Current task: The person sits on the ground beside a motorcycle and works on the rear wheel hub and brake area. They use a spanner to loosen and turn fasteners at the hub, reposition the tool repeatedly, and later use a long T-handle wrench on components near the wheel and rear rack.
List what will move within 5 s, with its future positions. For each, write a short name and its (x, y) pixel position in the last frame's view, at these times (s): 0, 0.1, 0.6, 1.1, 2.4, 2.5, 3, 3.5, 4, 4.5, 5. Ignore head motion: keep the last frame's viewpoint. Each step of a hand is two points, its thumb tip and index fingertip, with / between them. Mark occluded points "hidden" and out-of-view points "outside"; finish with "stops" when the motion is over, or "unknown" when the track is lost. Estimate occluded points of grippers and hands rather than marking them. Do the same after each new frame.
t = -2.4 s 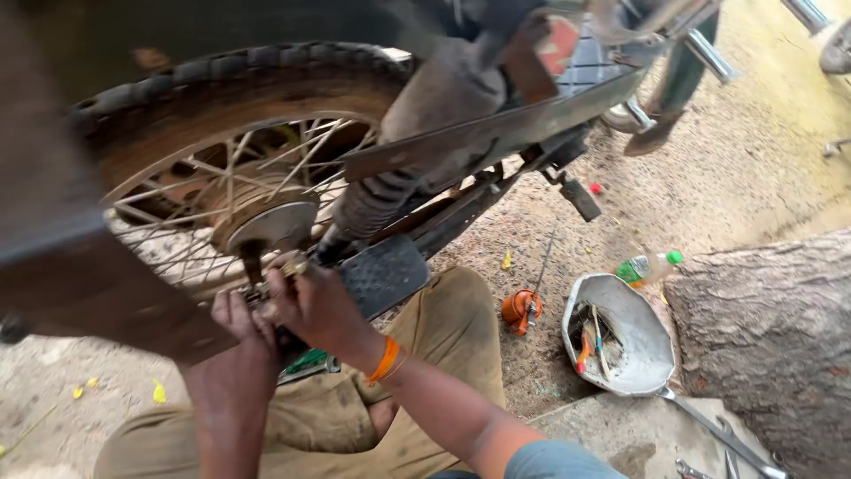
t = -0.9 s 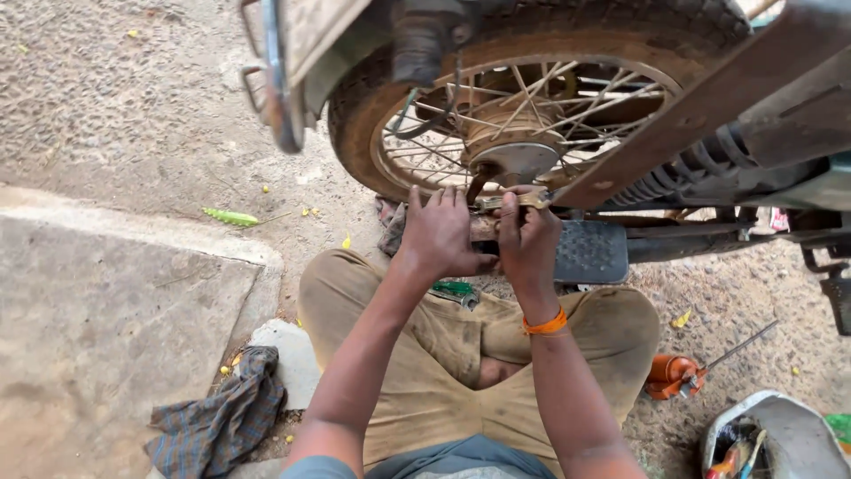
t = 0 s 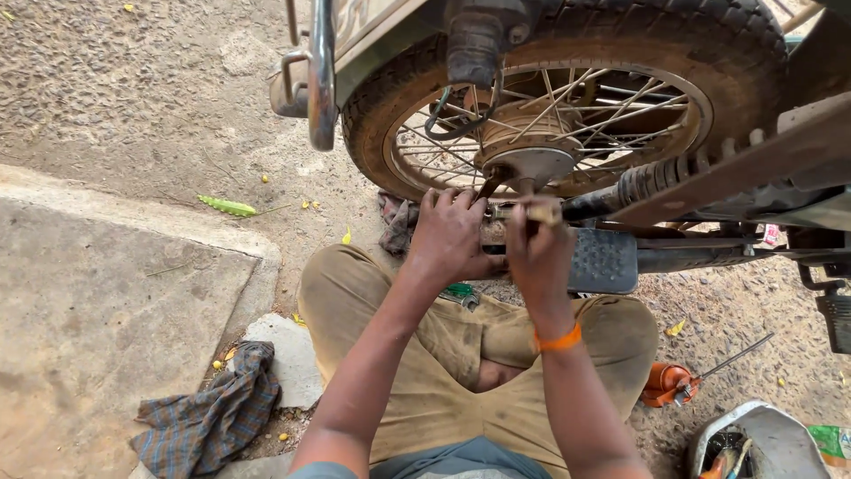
brass-coloured open-ended spanner: (524, 212) (525, 228) (509, 157) (530, 229) (508, 159) (520, 157) (514, 220) (524, 222) (534, 224) (547, 223) (543, 222)
left hand: (502, 266)/(476, 200) (507, 261)/(478, 198) (513, 271)/(479, 200) (508, 256)/(483, 201) (516, 267)/(485, 202) (519, 267)/(484, 200) (512, 261)/(496, 199) (505, 249)/(492, 202) (481, 217)/(473, 207) (479, 214)/(467, 206) (480, 208)/(467, 203)
right hand: (520, 207)/(519, 207) (520, 223)/(522, 221) (501, 157)/(509, 166) (523, 226)/(525, 224) (501, 167)/(514, 161) (513, 153)/(525, 142) (514, 224)/(521, 215) (544, 189)/(522, 169) (525, 230)/(531, 225) (537, 232)/(545, 227) (536, 231)/(542, 223)

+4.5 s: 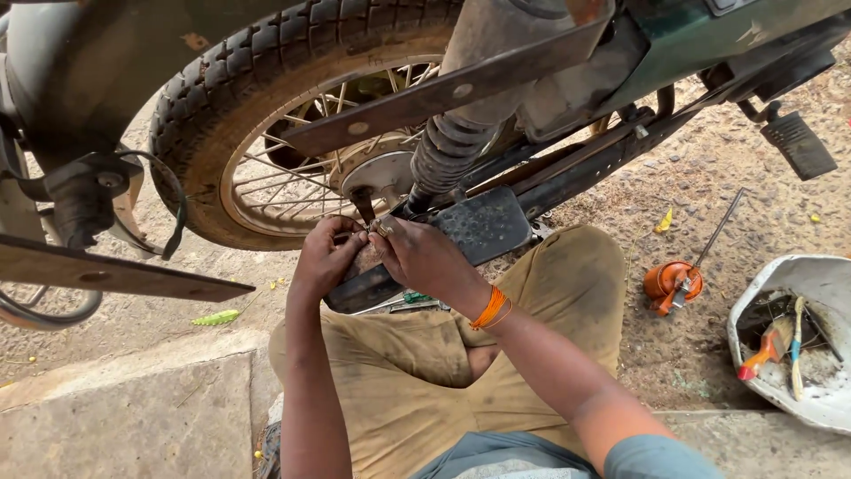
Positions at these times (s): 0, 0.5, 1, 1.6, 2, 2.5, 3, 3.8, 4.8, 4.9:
brass-coloured open-ended spanner: (379, 226) (377, 227) (374, 229) (377, 231) (378, 231) (377, 232) (377, 234) (376, 248) stops
right hand: (372, 240)/(381, 230) (373, 238)/(379, 227) (368, 238)/(377, 229) (369, 238)/(374, 233) stops

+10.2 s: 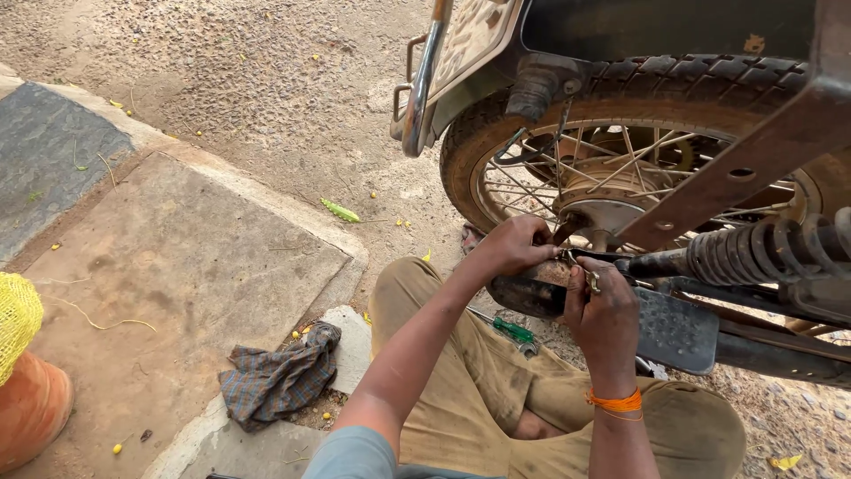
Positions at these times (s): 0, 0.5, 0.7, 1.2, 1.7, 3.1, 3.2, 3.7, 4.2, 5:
brass-coloured open-ended spanner: (582, 270) (584, 270) (583, 270) (585, 274) (586, 275) (596, 274) (594, 267) (561, 263) (563, 219) (572, 223)
left hand: (555, 247)/(541, 249) (558, 247)/(541, 249) (557, 249)/(539, 250) (557, 248)/(542, 246) (558, 249)/(545, 244) (553, 251)/(541, 249) (554, 250)/(540, 252) (547, 242)/(541, 246) (541, 245)/(540, 243) (539, 239)/(540, 226)
right hand: (577, 269)/(581, 262) (577, 268)/(581, 261) (577, 268)/(581, 261) (581, 269)/(586, 262) (580, 270)/(586, 263) (596, 274)/(596, 269) (596, 269)/(595, 262) (565, 263)/(566, 257) (573, 197)/(580, 213) (569, 216)/(573, 221)

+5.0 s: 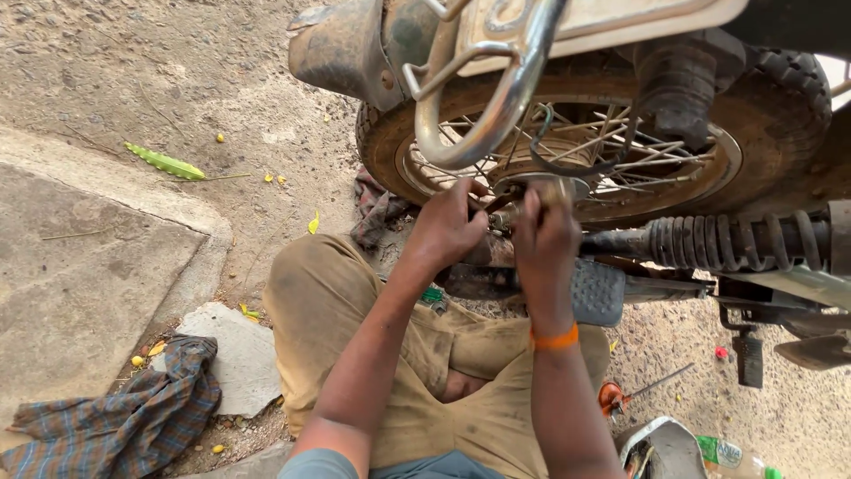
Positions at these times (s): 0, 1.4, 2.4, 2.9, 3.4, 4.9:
brass-coloured open-ended spanner: (532, 202) (536, 240) (524, 239) (540, 235) (523, 194) (369, 259)
left hand: (485, 214)/(478, 195) (483, 219)/(487, 213) (483, 222)/(484, 213) stops
right hand: (532, 195)/(529, 198) (536, 234)/(533, 234) (517, 229)/(519, 233) (537, 228)/(538, 225) (520, 186)/(520, 191) (522, 212)/(521, 204)

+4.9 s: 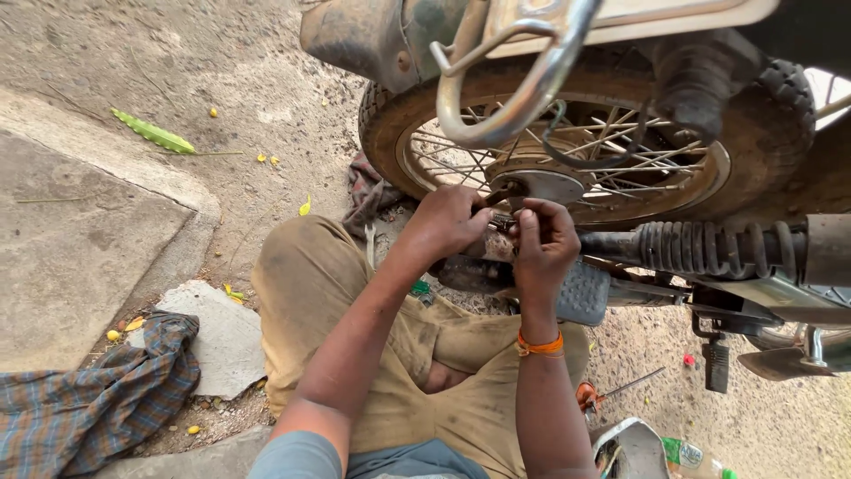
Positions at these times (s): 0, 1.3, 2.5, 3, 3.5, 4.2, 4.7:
brass-coloured open-ended spanner: (371, 247) hidden hidden (578, 316) (586, 254) stops
left hand: (492, 214)/(481, 212) (512, 230)/(495, 217) (527, 213)/(501, 216) (499, 212)/(480, 222) (499, 216)/(481, 221) (488, 219)/(485, 212) (495, 218)/(485, 215)
right hand: (526, 211)/(525, 203) (381, 256)/(385, 253) (388, 259)/(391, 252) (554, 310)/(551, 299) (580, 250)/(576, 247) (573, 248)/(573, 245) (573, 247)/(572, 245)

